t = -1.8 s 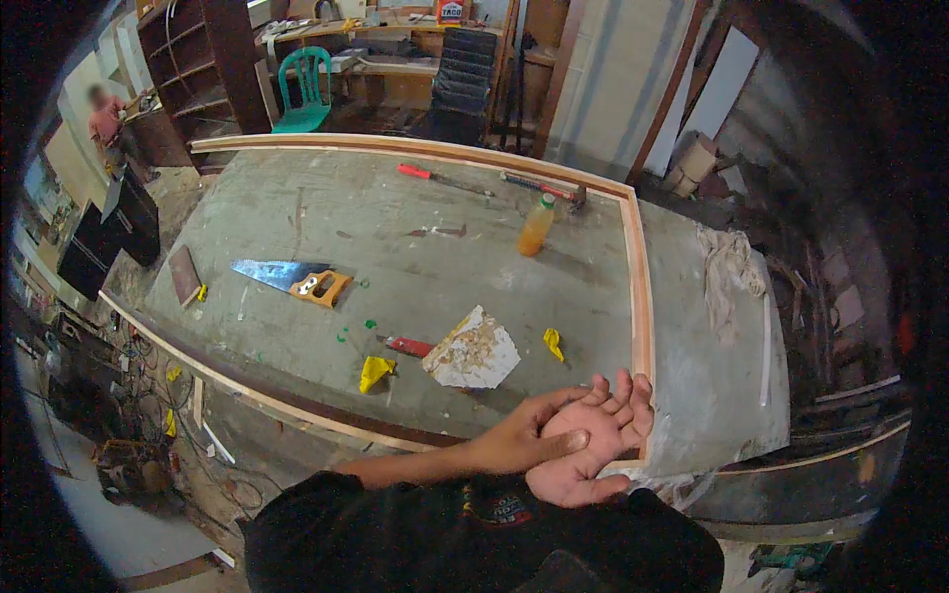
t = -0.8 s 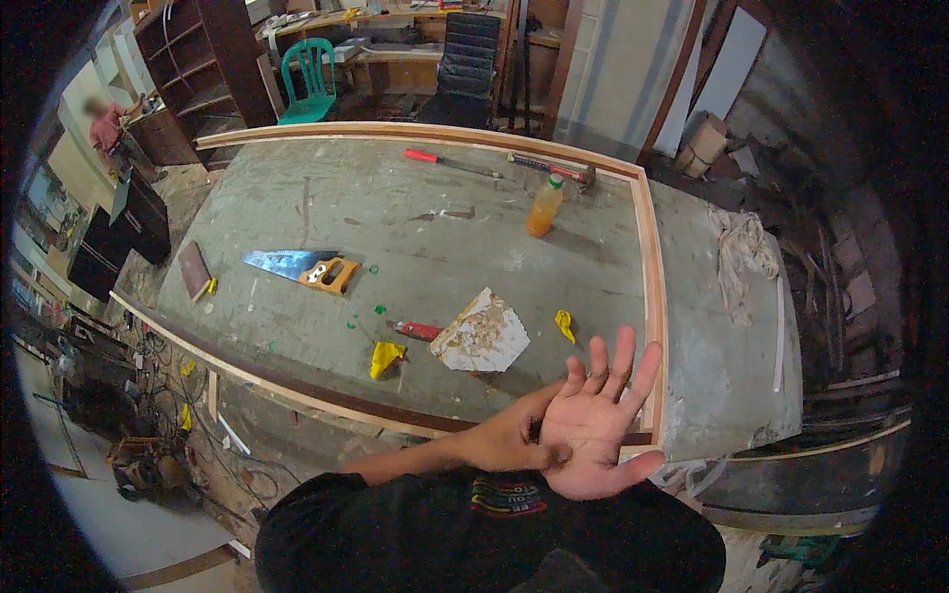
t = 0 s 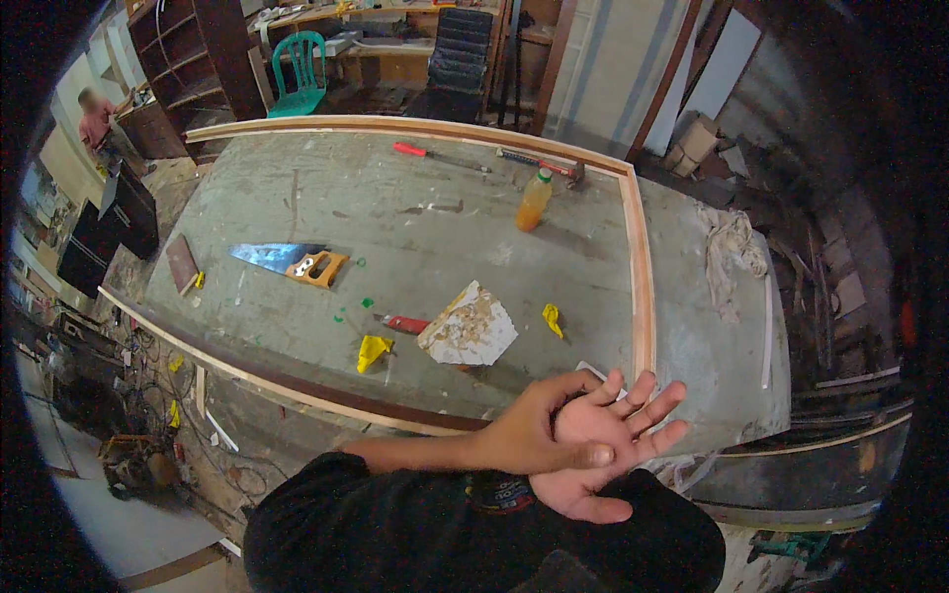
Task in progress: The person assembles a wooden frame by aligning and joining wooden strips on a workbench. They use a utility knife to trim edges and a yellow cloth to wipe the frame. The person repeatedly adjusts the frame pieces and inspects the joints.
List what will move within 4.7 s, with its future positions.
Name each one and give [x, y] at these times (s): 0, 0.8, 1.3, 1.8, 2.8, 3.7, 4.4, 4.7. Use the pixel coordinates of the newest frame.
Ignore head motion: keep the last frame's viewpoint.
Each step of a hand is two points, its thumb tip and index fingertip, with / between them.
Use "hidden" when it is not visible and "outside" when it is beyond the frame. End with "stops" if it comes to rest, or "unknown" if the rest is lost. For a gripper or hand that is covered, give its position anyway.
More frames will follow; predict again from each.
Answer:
left hand: [599, 458]/[605, 395] [588, 445]/[596, 342] [579, 429]/[587, 318] [573, 398]/[574, 308] [523, 320]/[522, 269] [538, 342]/[519, 283] [554, 425]/[531, 229] [444, 389]/[398, 208]
right hand: [629, 517]/[693, 417] [650, 469]/[626, 385] [648, 396]/[599, 376] [634, 311]/[571, 381] [542, 242]/[526, 299] [577, 298]/[549, 258] [590, 380]/[587, 317] [565, 424]/[575, 340]

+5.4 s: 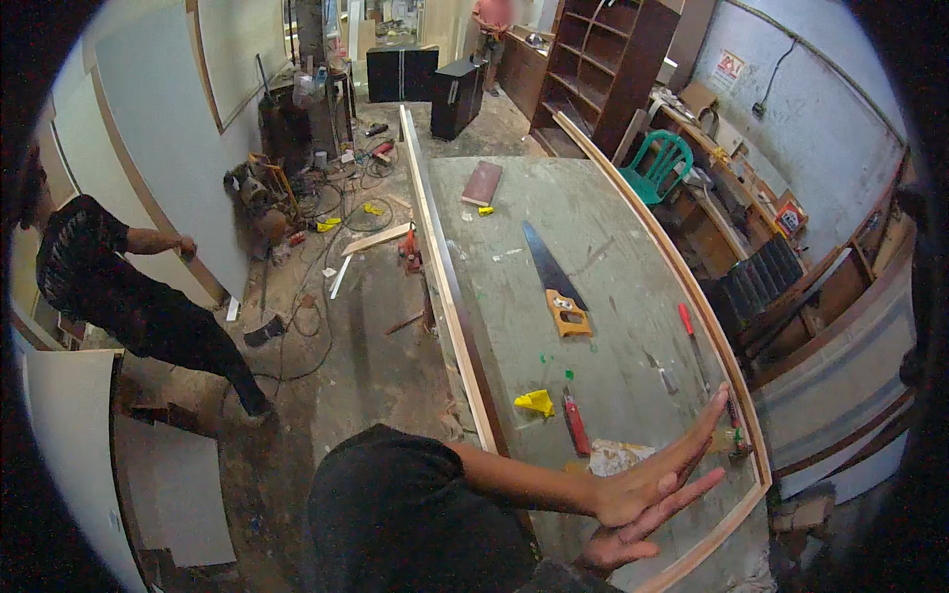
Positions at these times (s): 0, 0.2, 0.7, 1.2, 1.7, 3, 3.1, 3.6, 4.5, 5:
left hand: [673, 486]/[717, 400] [674, 551]/[739, 459] [646, 575]/[723, 519] outside/[760, 542] outside/[724, 533] [596, 473]/[610, 453] [595, 462]/[606, 439] [573, 389]/[580, 370] [517, 472]/[514, 461] [511, 475]/[506, 466]
right hand: [660, 575]/[713, 530] [689, 578]/[738, 527] [730, 589]/[787, 522] outside/[783, 556] outside/[813, 548] [679, 537]/[715, 548] [680, 545]/[710, 553] outside outside outside

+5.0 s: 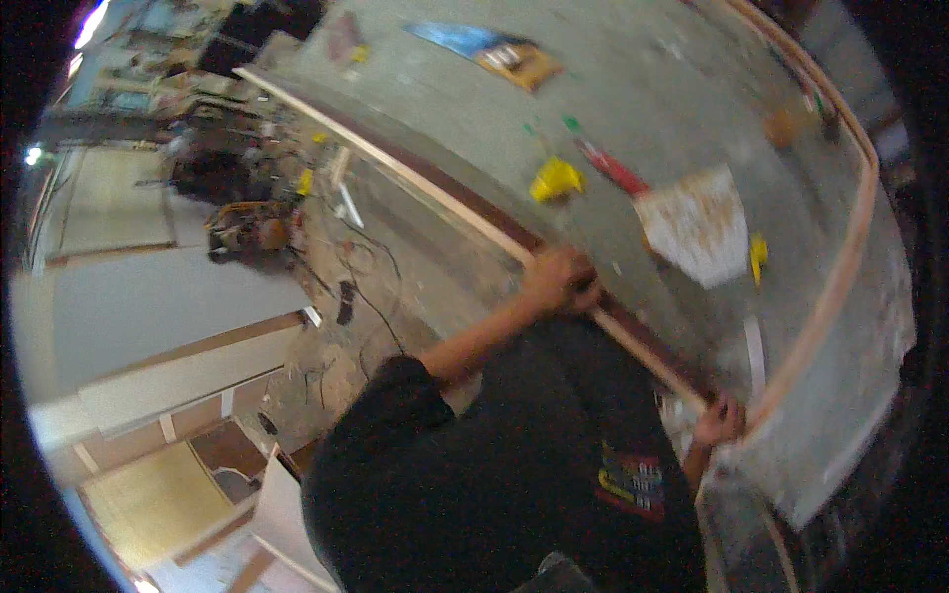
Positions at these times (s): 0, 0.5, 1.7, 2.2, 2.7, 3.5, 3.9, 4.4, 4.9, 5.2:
large wooden frame: [452, 193] [436, 185] [391, 212] [392, 214] [433, 202] [415, 182] stops
left hand: [593, 288]/[583, 279] [599, 294]/[590, 276] [518, 248]/[506, 245] [543, 281]/[543, 271] [567, 288]/[573, 274] [447, 403]/[450, 406] [385, 342]/[392, 340] [377, 317]/[381, 318] [358, 234]/[361, 238] [363, 199]/[383, 206]
right hand: [720, 397]/[723, 399] [728, 407]/[727, 409] [735, 447]/[740, 445] [737, 434]/[739, 433] [732, 405]/[743, 412] [645, 363]/[650, 361] [483, 267]/[485, 274] [474, 147]/[485, 146] [678, 45]/[712, 44] [698, 47]/[724, 34]

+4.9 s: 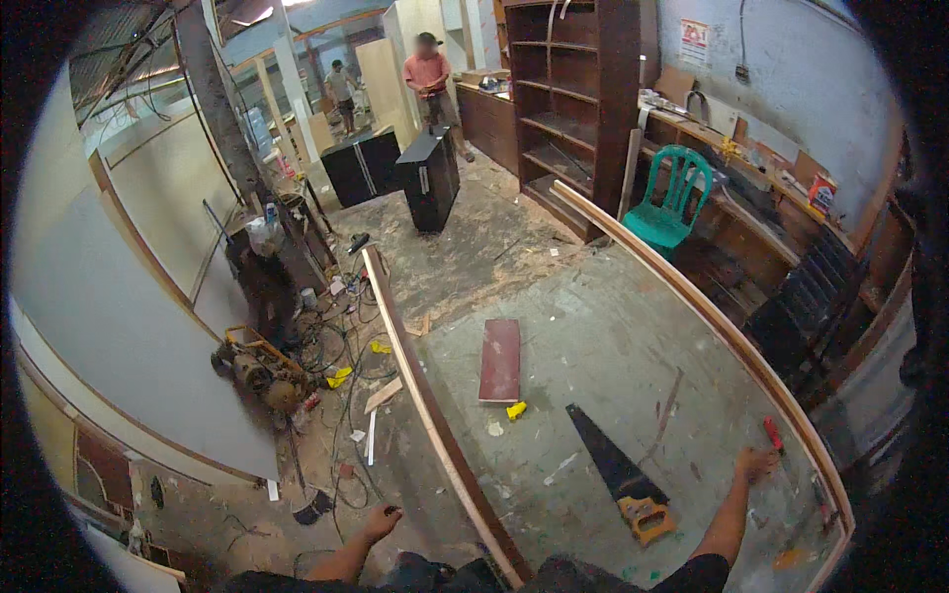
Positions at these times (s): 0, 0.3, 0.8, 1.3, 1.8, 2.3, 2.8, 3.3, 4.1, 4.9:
red-handled metal file: [778, 452] [778, 452] [761, 399] [422, 323] [339, 233] [403, 251] [384, 265] [360, 265] [356, 266] [351, 268]
brown edge banding offcut: hidden hidden hidden [376, 255] [376, 255] [376, 255] [383, 261] [391, 268] stops
left hand: [403, 512]/[400, 512] [439, 504]/[446, 510] [472, 495]/[448, 477] [329, 512]/[326, 516] [324, 485]/[325, 491] [339, 306]/[340, 306] [383, 267]/[385, 267] [377, 272]/[378, 274] stops
right hand: [751, 449]/[775, 449] [761, 444]/[786, 432] [755, 399]/[773, 384] [506, 318]/[486, 318] [372, 245]/[396, 202] [409, 256]/[406, 262] [380, 251]/[385, 261] [352, 250]/[364, 259] [347, 251]/[356, 259] [345, 249]/[352, 258]

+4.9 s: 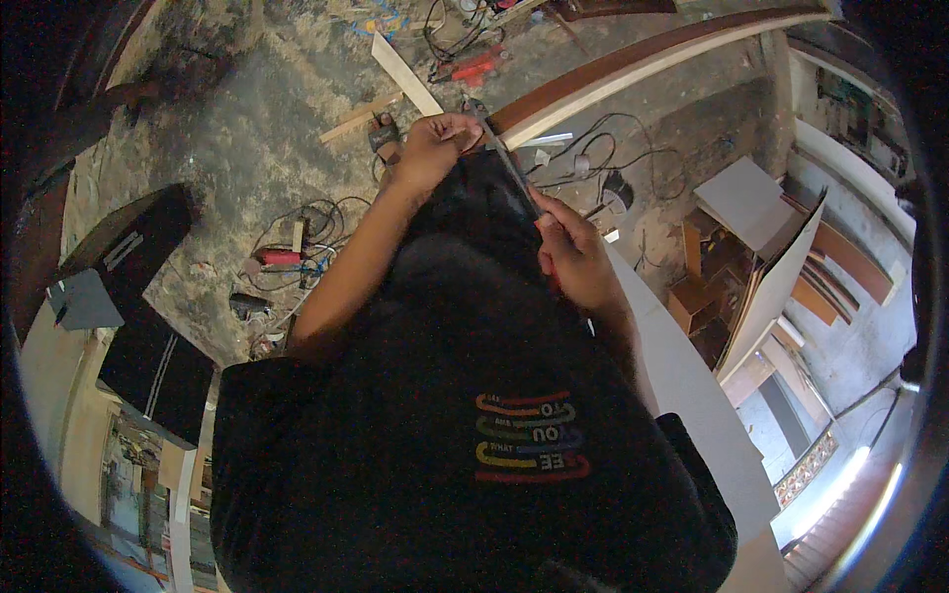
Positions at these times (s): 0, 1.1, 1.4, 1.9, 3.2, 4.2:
red-handled metal file: [526, 193] [524, 183] [525, 181] [522, 173] [510, 159] [507, 160]
brown edge banding offcut: [415, 141] [392, 175] [385, 181] [387, 174] [389, 177] [375, 192]
left hand: [477, 132]/[481, 130] [476, 127]/[472, 130] [470, 129]/[464, 131] [470, 127]/[464, 127] stops
right hand: [542, 217]/[529, 194] [544, 207]/[531, 184] [546, 209]/[531, 185] [543, 200]/[531, 180] [514, 166]/[508, 148] [523, 174]/[517, 161]

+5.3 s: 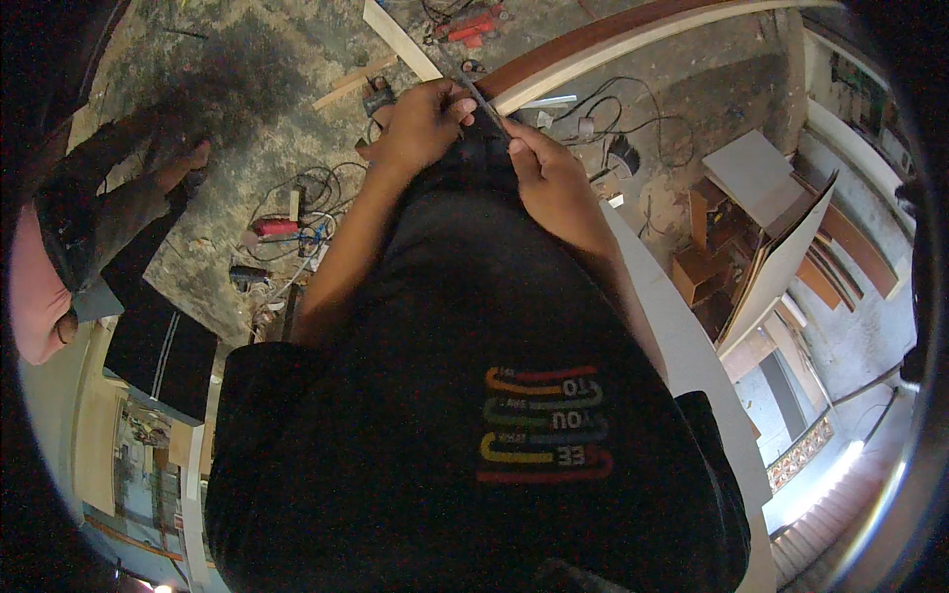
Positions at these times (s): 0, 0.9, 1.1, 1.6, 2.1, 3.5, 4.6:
red-handled metal file: [503, 129] [497, 121] [494, 118] [496, 123] [500, 127] [517, 139] [516, 158]
brown edge banding offcut: [369, 151] [365, 139] [359, 132] [359, 135] [390, 133] [363, 101] [327, 96]
left hand: [473, 109]/[464, 106] [465, 103]/[458, 98] [465, 103]/[458, 98] [470, 112]/[461, 105] [471, 119]/[468, 113] [418, 104]/[421, 86] [441, 99]/[451, 97]
right hand: [512, 141]/[507, 124] [496, 124]/[507, 129] [493, 121]/[504, 125] [498, 126]/[508, 133] [498, 134]/[506, 122] [526, 148]/[512, 152] [528, 183]/[525, 147]

